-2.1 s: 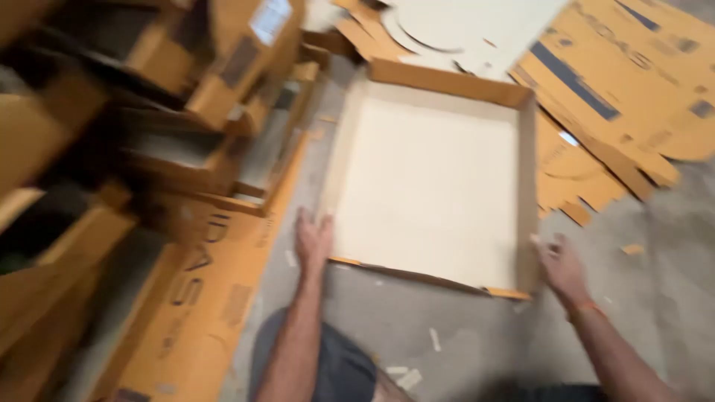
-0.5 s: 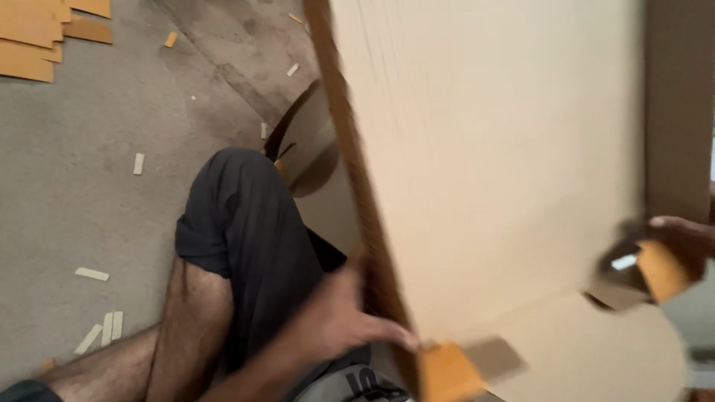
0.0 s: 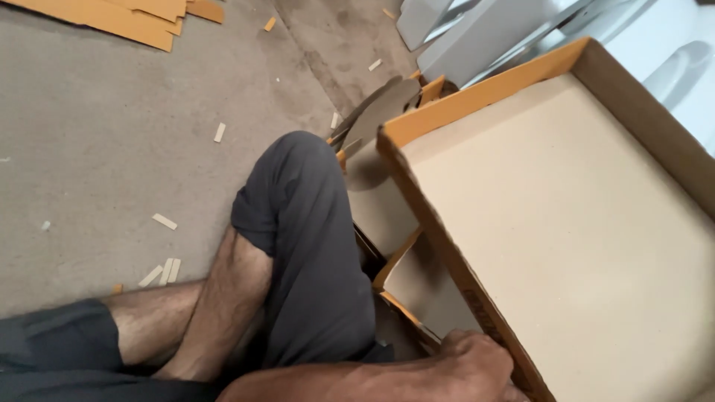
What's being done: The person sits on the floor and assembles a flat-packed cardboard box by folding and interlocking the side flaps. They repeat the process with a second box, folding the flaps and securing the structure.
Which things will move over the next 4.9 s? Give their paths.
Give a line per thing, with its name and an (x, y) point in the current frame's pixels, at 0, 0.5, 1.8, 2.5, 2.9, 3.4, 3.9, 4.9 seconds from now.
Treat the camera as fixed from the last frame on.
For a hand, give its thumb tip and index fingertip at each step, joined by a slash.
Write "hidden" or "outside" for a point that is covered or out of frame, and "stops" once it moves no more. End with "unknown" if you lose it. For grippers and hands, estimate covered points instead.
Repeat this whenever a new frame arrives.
folded orange cardboard box tray: (564, 234) (502, 190) (470, 213) (227, 141) outside outside outside outside
left hand: outside/(488, 380) (533, 366)/(538, 365) (360, 171)/(335, 159) outside outside outside outside outside

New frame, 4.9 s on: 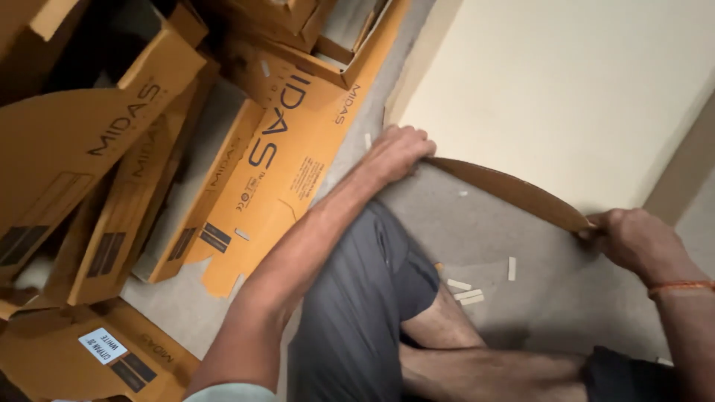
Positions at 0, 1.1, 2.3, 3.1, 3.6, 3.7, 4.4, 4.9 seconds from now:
folded orange cardboard box tray: (559, 89) (547, 105) (539, 112) (561, 79) (544, 90) (539, 88) (552, 89) (566, 81)
left hand: (423, 164)/(429, 149) (422, 174)/(422, 157) (416, 160)/(418, 152) (419, 153)/(421, 154) (409, 161)/(411, 165) (407, 161)/(410, 163) (411, 160)/(414, 163) (404, 156)/(410, 159)
right hand: (591, 235)/(585, 224) (579, 240)/(580, 225) (595, 241)/(605, 241) (591, 253)/(587, 243) (572, 260)/(573, 256) (572, 261)/(571, 259) (611, 253)/(611, 247) (625, 260)/(621, 264)

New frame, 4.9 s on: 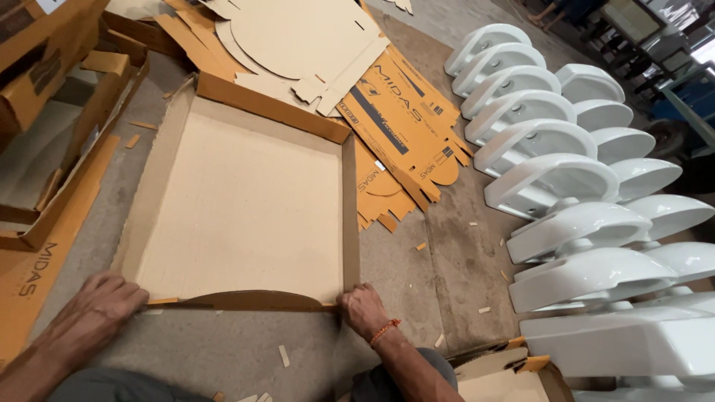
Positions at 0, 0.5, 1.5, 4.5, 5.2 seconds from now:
folded orange cardboard box tray: (255, 203) (248, 204) (244, 204) outside outside
left hand: (126, 306)/(136, 307) (135, 303)/(145, 307) (152, 304)/(156, 309) outside outside
right hand: (346, 306)/(346, 310) (337, 303)/(337, 308) (326, 317)/(322, 311) unknown

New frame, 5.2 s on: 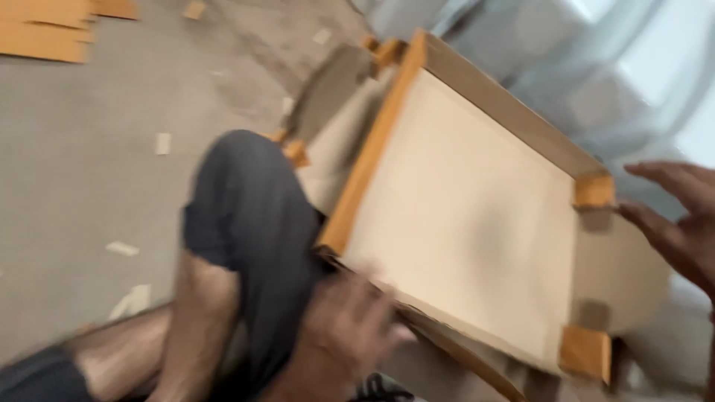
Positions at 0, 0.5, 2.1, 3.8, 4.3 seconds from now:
left hand: (404, 342)/(392, 294) (319, 216)/(325, 189) outside outside/(45, 239) outside
right hand: (608, 205)/(632, 177) (460, 300)/(470, 258) outside outside (225, 86)/(230, 75)

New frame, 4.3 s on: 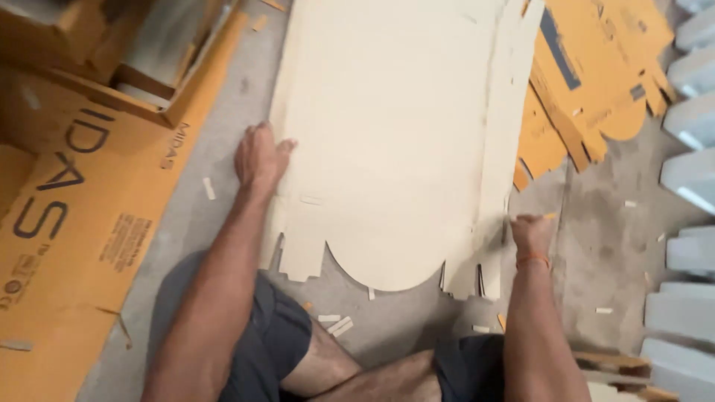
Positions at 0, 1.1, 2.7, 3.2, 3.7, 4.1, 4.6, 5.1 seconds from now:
flat die-cut cardboard box sheet: (397, 112) (387, 128) (387, 193) (390, 137) (394, 136) (385, 130) (403, 128) (406, 125)
left hand: (295, 143)/(270, 133) (273, 122)/(260, 105) (361, 103)/(345, 110) (324, 194)/(292, 147) (341, 235)/(324, 183) (294, 170)/(285, 173) (343, 204)/(333, 175) (369, 214)/(361, 175)
right hand: (514, 217)/(520, 211) (476, 193)/(494, 212) (463, 158)/(489, 151) (417, 196)/(459, 179) (379, 307)/(379, 229) (382, 278)/(385, 253) (421, 189)/(436, 175) (372, 208)/(398, 181)

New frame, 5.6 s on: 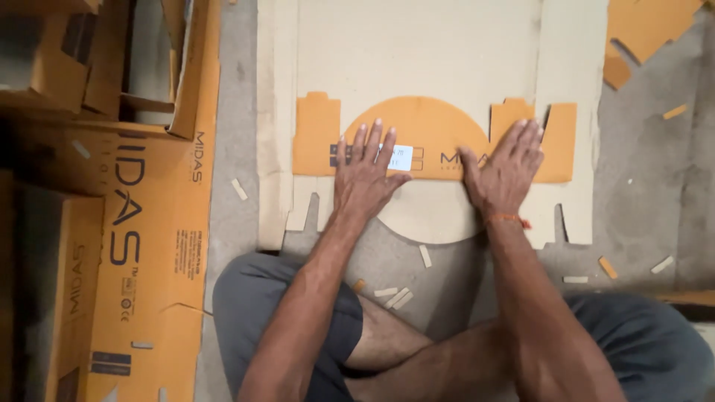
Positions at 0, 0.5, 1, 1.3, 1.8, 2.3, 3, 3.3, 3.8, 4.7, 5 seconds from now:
flat die-cut cardboard box sheet: (422, 56) (420, 42) (433, 72) (412, 58) (403, 61) (405, 70) (416, 56) (424, 67) (403, 76) (405, 97) (402, 103)
left hand: (411, 177)/(390, 129) (410, 175)/(388, 125) (468, 219)/(442, 148) (428, 308)/(404, 286) (427, 294)/(426, 248) (525, 299)/(539, 259) (260, 158)/(238, 157) (308, 161)/(293, 148) (274, 164)/(262, 127) (257, 186)/(258, 182) (276, 178)/(272, 171)
right hand: (465, 144)/(531, 125) (510, 131)/(561, 139) (594, 163)/(590, 158) (567, 166)/(568, 156) (552, 173)/(569, 160) (571, 163)/(569, 163) (536, 167)/(562, 171) (529, 172)/(565, 145) (544, 197)/(500, 184) (549, 211)/(526, 198) (537, 206)/(527, 191)

